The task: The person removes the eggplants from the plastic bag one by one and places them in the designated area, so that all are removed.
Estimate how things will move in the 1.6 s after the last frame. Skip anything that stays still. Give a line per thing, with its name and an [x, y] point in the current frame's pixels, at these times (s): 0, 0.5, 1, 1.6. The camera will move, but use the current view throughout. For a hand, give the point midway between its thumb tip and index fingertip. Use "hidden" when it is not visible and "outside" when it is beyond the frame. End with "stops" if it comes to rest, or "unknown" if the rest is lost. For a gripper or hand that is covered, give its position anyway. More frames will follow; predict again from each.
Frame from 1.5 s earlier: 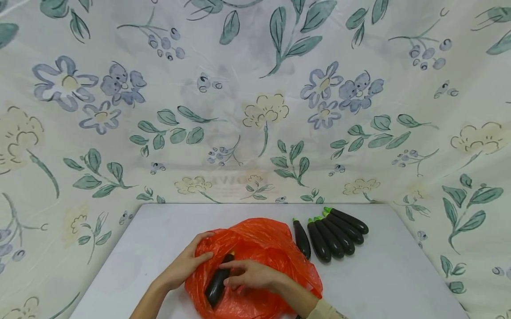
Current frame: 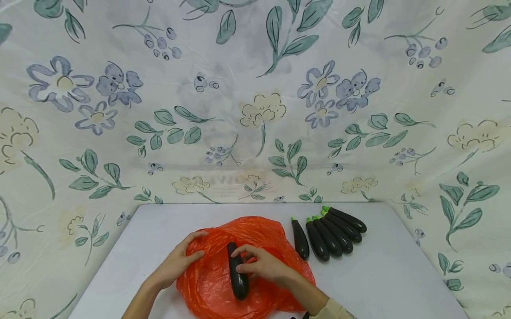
dark purple eggplant: [238, 272] [240, 270] [248, 256] [277, 238]
red plastic bag: [244, 266] [240, 266] [237, 266] [233, 266]
left hand: [196, 240] [193, 240] [189, 239] [185, 240]
right hand: [224, 259] [225, 257] [234, 245] [258, 232]

